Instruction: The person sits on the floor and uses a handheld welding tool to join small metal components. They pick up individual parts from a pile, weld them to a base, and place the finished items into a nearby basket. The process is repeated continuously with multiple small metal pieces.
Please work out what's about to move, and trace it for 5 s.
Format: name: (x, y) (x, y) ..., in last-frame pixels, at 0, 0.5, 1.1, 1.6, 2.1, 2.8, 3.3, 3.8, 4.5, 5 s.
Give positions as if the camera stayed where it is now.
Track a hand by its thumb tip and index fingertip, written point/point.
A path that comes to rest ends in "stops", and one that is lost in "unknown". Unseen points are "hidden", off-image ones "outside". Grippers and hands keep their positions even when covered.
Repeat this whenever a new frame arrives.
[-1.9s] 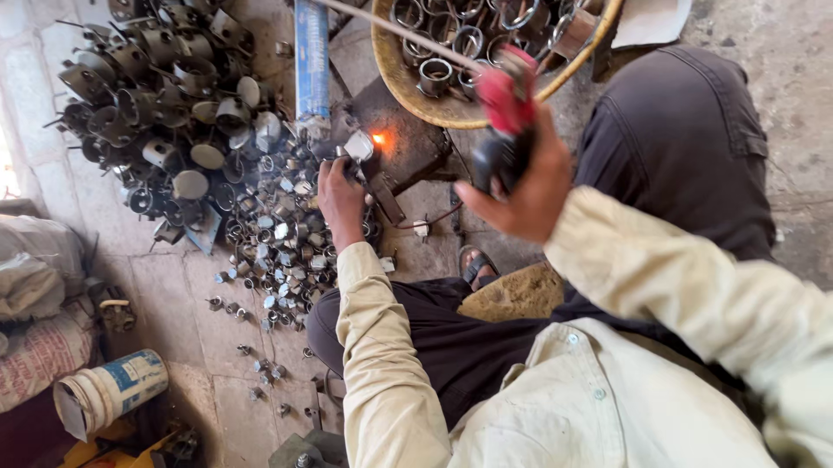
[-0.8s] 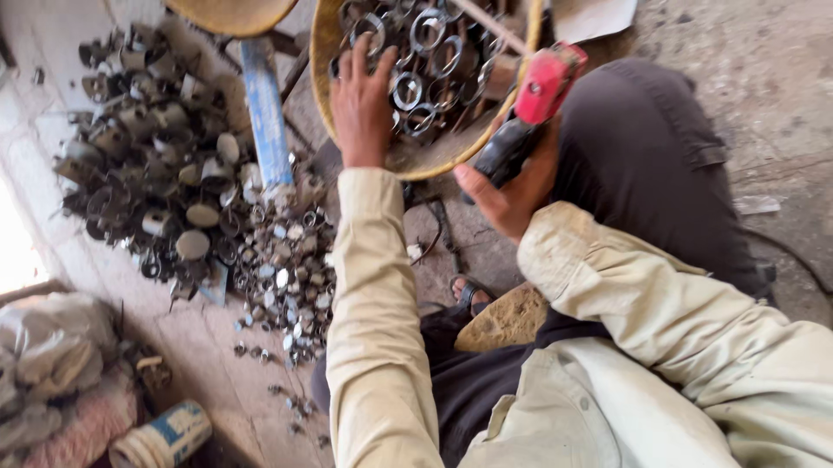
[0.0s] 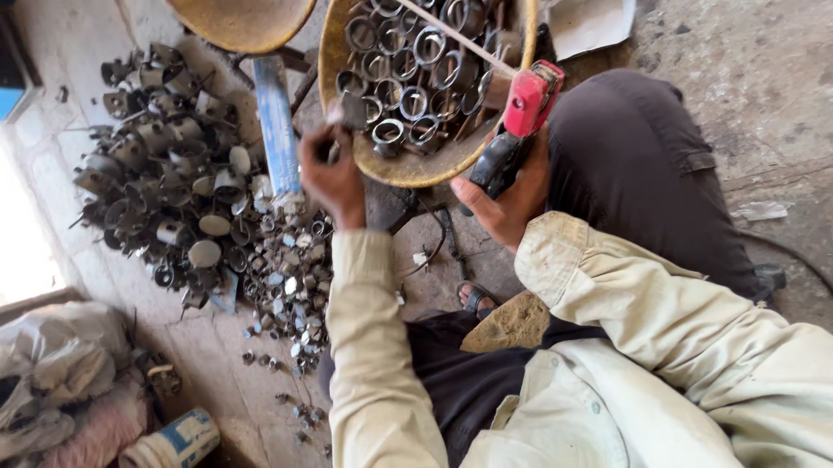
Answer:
red and black welding electrode holder with rod: (515, 133) (455, 217) (492, 284) (484, 288) (482, 288) (481, 287) (478, 288) (477, 290) (479, 289) (483, 282)
small metal ring fitting with hex cap: (348, 113) (341, 202) (339, 205) (337, 211) (338, 209) (337, 212) (336, 215) hidden hidden hidden
left hand: (342, 130)/(334, 130) (331, 214)/(328, 213) (331, 227)/(326, 219) (331, 236)/(333, 230) (331, 238)/(335, 230) (331, 242)/(332, 232) stops
right hand: (457, 181)/(503, 131) (433, 261)/(453, 204) (480, 319)/(489, 267) (476, 322)/(476, 267) (475, 323)/(469, 270) (475, 321)/(472, 270) (474, 321)/(475, 271) (473, 324)/(474, 273) (472, 324)/(474, 273) (472, 323)/(481, 273)

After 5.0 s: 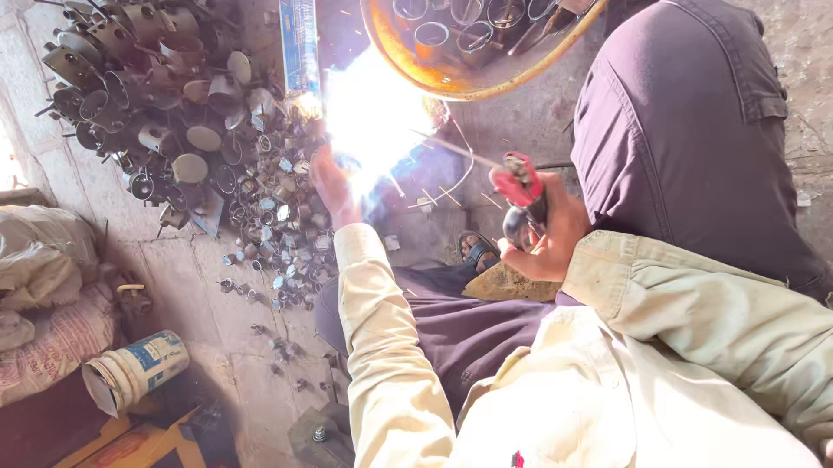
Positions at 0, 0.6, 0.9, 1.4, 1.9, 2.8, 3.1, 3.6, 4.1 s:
red and black welding electrode holder with rod: (522, 199) (522, 199) (521, 199) (527, 196) (521, 198) (523, 196) (520, 197) (519, 198) (534, 183)
right hand: (502, 243)/(522, 188) (503, 242)/(519, 185) (503, 241)/(521, 187) (506, 238)/(529, 183) (504, 241)/(522, 186) (505, 236)/(527, 179) (501, 239)/(519, 182) (501, 241)/(518, 185) (504, 223)/(536, 172)

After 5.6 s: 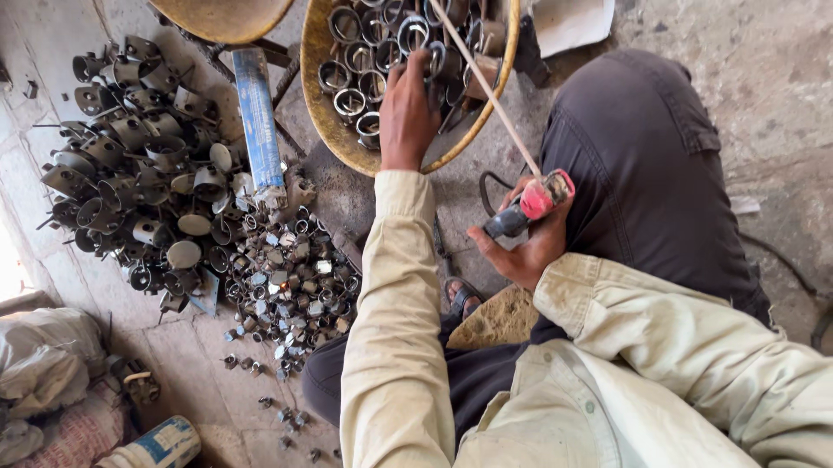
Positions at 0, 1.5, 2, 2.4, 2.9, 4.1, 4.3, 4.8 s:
red and black welding electrode holder with rod: (531, 207) (460, 257) stops
small metal ring fitting with hex cap: (431, 61) (326, 192) stops
left hand: (432, 87)/(425, 54) (319, 216)/(315, 206) (319, 216)/(318, 208) stops
right hand: (473, 233)/(525, 189) (448, 290)/(458, 238) (455, 292)/(458, 240) (455, 287)/(465, 236) (455, 291)/(460, 239) stops

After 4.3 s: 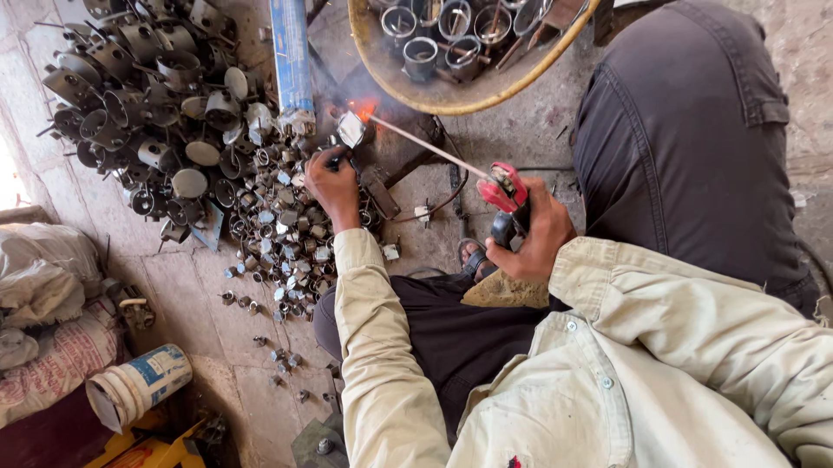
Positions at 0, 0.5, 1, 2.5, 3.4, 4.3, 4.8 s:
red and black welding electrode holder with rod: (505, 203) (504, 203) (511, 198) (521, 186) (520, 187) (669, 42) outside
small metal ring fitting with hex cap: (351, 130) (351, 130) (350, 129) (351, 127) (352, 130) (345, 117) (317, 161)
left hand: (341, 160)/(342, 150) (342, 157)/(344, 149) (345, 154)/(344, 149) (350, 155)/(344, 149) (343, 159)/(346, 149) (344, 157)/(337, 137) (302, 185)/(299, 177)
right hand: (491, 239)/(507, 181) (490, 239)/(504, 183) (491, 236)/(512, 185) (494, 231)/(519, 180) (494, 230)/(523, 178) (625, 86)/(667, 34) outside

